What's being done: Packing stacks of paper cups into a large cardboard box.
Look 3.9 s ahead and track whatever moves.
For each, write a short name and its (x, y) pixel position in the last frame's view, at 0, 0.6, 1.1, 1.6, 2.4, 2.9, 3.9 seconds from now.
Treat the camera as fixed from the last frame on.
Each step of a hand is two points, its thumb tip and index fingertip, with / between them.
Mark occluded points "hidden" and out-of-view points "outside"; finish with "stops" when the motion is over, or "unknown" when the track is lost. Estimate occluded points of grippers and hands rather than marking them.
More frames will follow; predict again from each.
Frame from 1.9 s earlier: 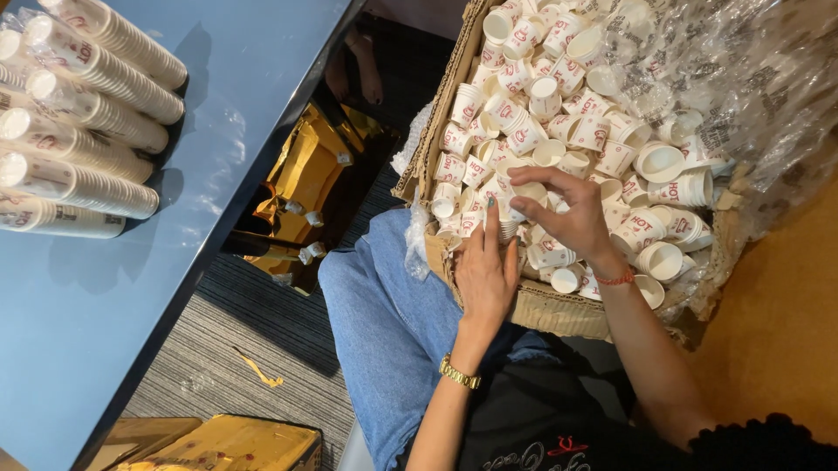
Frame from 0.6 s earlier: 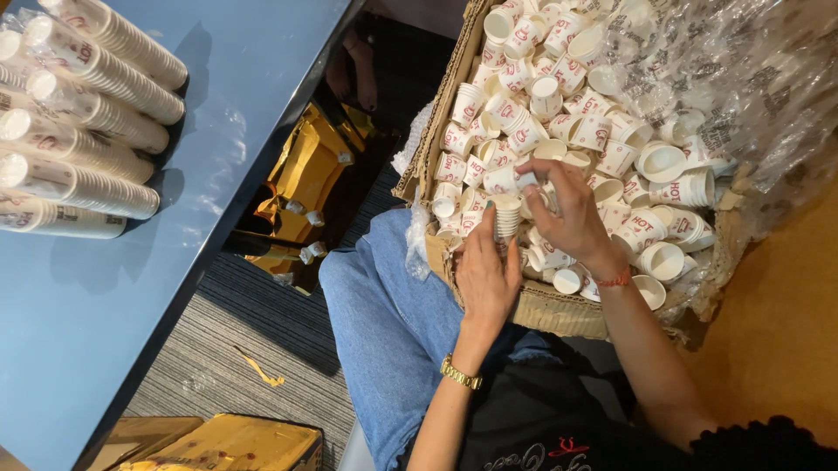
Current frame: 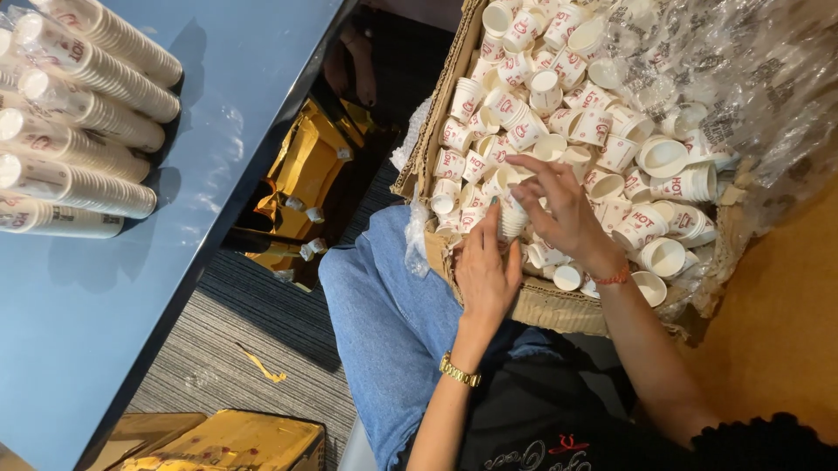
white paper cup with red print: hidden (521, 169) (538, 159) (515, 198) hidden hidden hidden
white paper cup with red print: hidden hidden hidden hidden (571, 166) (560, 175) (543, 166)
right hand: (516, 189)/(515, 158) (515, 207)/(505, 174) (527, 177)/(544, 164) (516, 188)/(510, 194) (507, 200)/(490, 183) (541, 186)/(565, 147) (540, 173)/(558, 146)

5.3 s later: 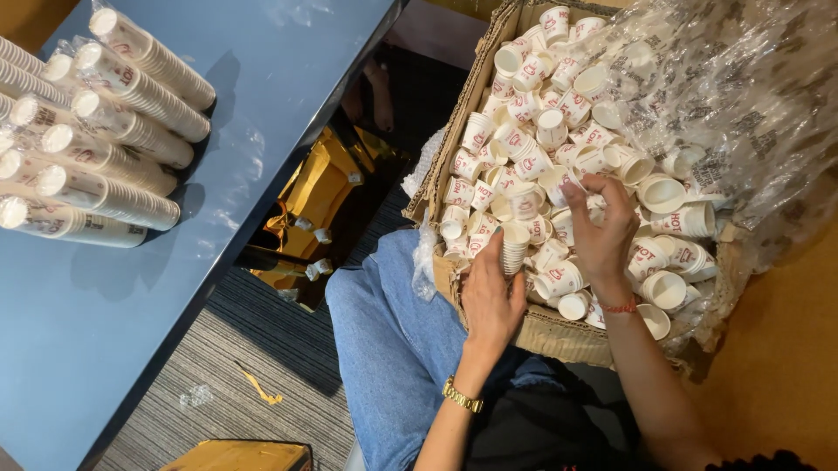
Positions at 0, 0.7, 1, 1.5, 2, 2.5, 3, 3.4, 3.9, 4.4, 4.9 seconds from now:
white paper cup with red print: (562, 184) (521, 243) hidden hidden hidden hidden hidden hidden hidden hidden hidden
white paper cup with red print: hidden hidden hidden hidden (539, 214) (519, 240) hidden hidden hidden hidden hidden
white paper cup with red print: hidden hidden hidden hidden hidden hidden hidden (584, 205) (548, 210) (503, 233) hidden
right hand: (563, 189)/(581, 189) (515, 240)/(520, 239) (536, 216)/(527, 202) (532, 237)/(532, 224) (539, 209)/(550, 206) (521, 234)/(523, 231) (570, 200)/(590, 163) (571, 209)/(582, 198) (558, 195)/(563, 165) (507, 242)/(505, 236) (533, 227)/(539, 194)

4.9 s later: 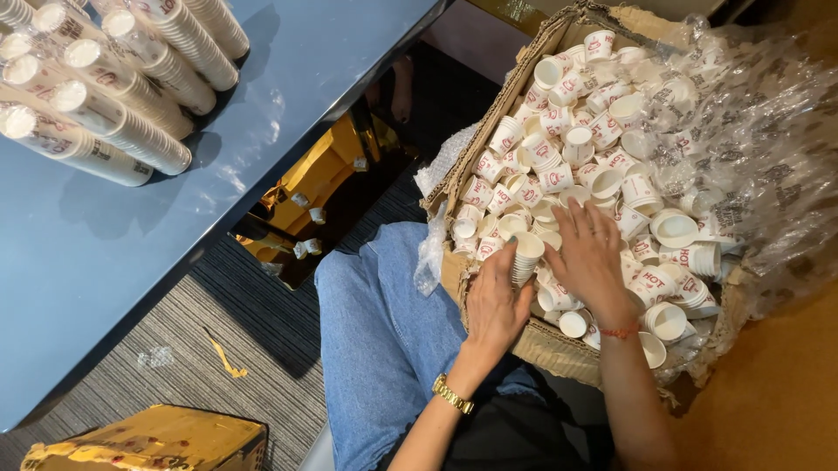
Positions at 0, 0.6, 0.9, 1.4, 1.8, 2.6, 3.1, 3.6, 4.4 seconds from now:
white paper cup with red print: hidden (576, 215) (543, 238) (553, 239) hidden hidden hidden hidden hidden
left hand: (529, 283)/(512, 239) (529, 284)/(511, 240) (526, 288)/(516, 239) (545, 285)/(535, 236) (531, 285)/(524, 239) (535, 283)/(519, 238) (535, 282)/(519, 237) (533, 287)/(518, 241) (531, 292)/(524, 244)
right hand: (551, 237)/(563, 205) (577, 214)/(586, 219) (558, 228)/(559, 230) (544, 251)/(556, 234) (527, 252)/(530, 248) (547, 247)/(554, 230) (552, 237)/(557, 229) (563, 229)/(558, 213) (554, 247)/(539, 230)

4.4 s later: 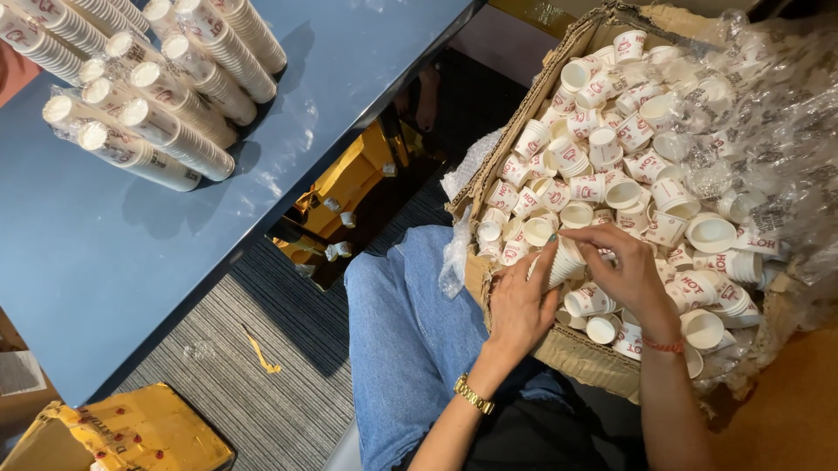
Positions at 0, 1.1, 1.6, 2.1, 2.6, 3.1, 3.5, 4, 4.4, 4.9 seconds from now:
white paper cup with red print: hidden (599, 232) (570, 234) (558, 243) hidden hidden hidden hidden hidden hidden
white paper cup with red print: hidden hidden hidden hidden hidden hidden (634, 220) (614, 219) (612, 222) (585, 241)
right hand: (581, 246)/(565, 228) (612, 213)/(614, 206) (562, 243)/(582, 204) (549, 256)/(554, 246) (598, 223)/(602, 211) (627, 230)/(639, 211) (640, 231)/(648, 211) (634, 220)/(643, 209) (626, 221)/(636, 209) (595, 240)/(600, 225)

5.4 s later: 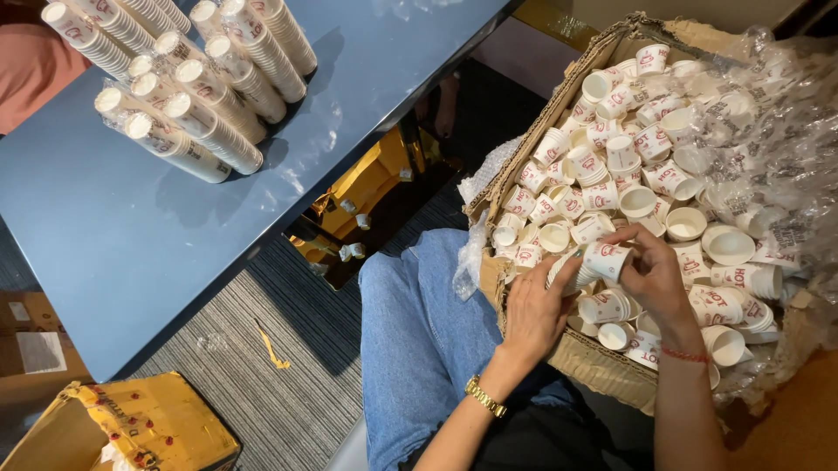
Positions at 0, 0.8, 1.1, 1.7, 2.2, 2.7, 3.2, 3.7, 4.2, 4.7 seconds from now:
stack of nested paper cups: (572, 271) (580, 278) (592, 284) (591, 269) (329, 186) (251, 165) stops
left hand: (574, 299)/(575, 255) (563, 302)/(589, 267) (573, 303)/(613, 276) (587, 301)/(589, 256) (317, 184)/(319, 172) (230, 163)/(264, 144) (248, 190)/(290, 160) (566, 263)/(556, 228) (562, 280)/(568, 257) (551, 278)/(561, 231)
right hand: (610, 260)/(610, 241) (608, 271)/(603, 261) (607, 285)/(592, 260) (616, 248)/(598, 239) (591, 245)/(595, 230) (594, 249)/(600, 235) (598, 247)/(604, 234) (582, 251)/(594, 221) (590, 254)/(621, 229) (606, 234)/(625, 217)

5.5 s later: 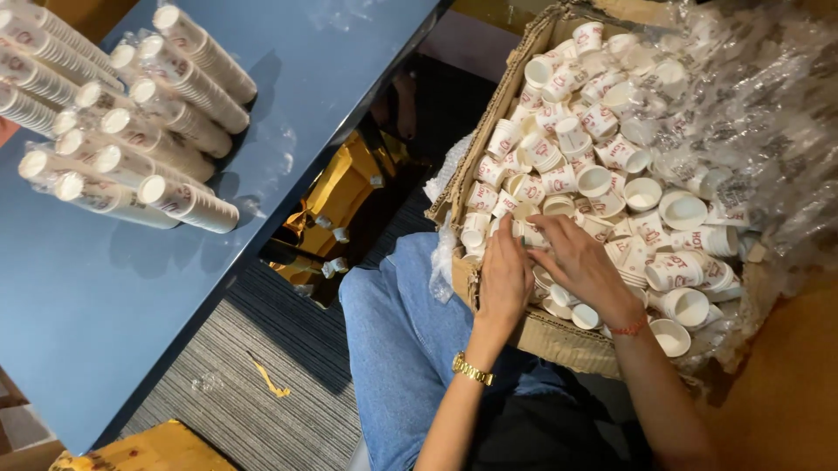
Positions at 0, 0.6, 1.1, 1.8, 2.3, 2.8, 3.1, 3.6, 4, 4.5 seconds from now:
short stack of paper cups: (528, 233) (525, 227) (511, 241) (506, 238) (509, 240) (517, 252) stops
white paper cup with red print: hidden hidden hidden hidden (568, 214) (556, 212) (560, 213) (549, 222) (528, 244) (525, 251)
left hand: (522, 249)/(508, 214) (526, 252)/(520, 215) (534, 251)/(522, 227) (528, 259)/(528, 233) (522, 263)/(527, 234) (510, 267)/(509, 230) (503, 269)/(506, 228) (527, 253)/(505, 236) (530, 262)/(498, 230) (524, 269)/(493, 232)
right hand: (533, 253)/(536, 215) (546, 248)/(553, 209) (553, 234)/(567, 225) (564, 224)/(574, 225) (553, 230)/(567, 195) (547, 230)/(573, 209) (553, 227)/(582, 206) (556, 219)/(575, 206) (529, 246)/(537, 220) (519, 255)/(518, 232)

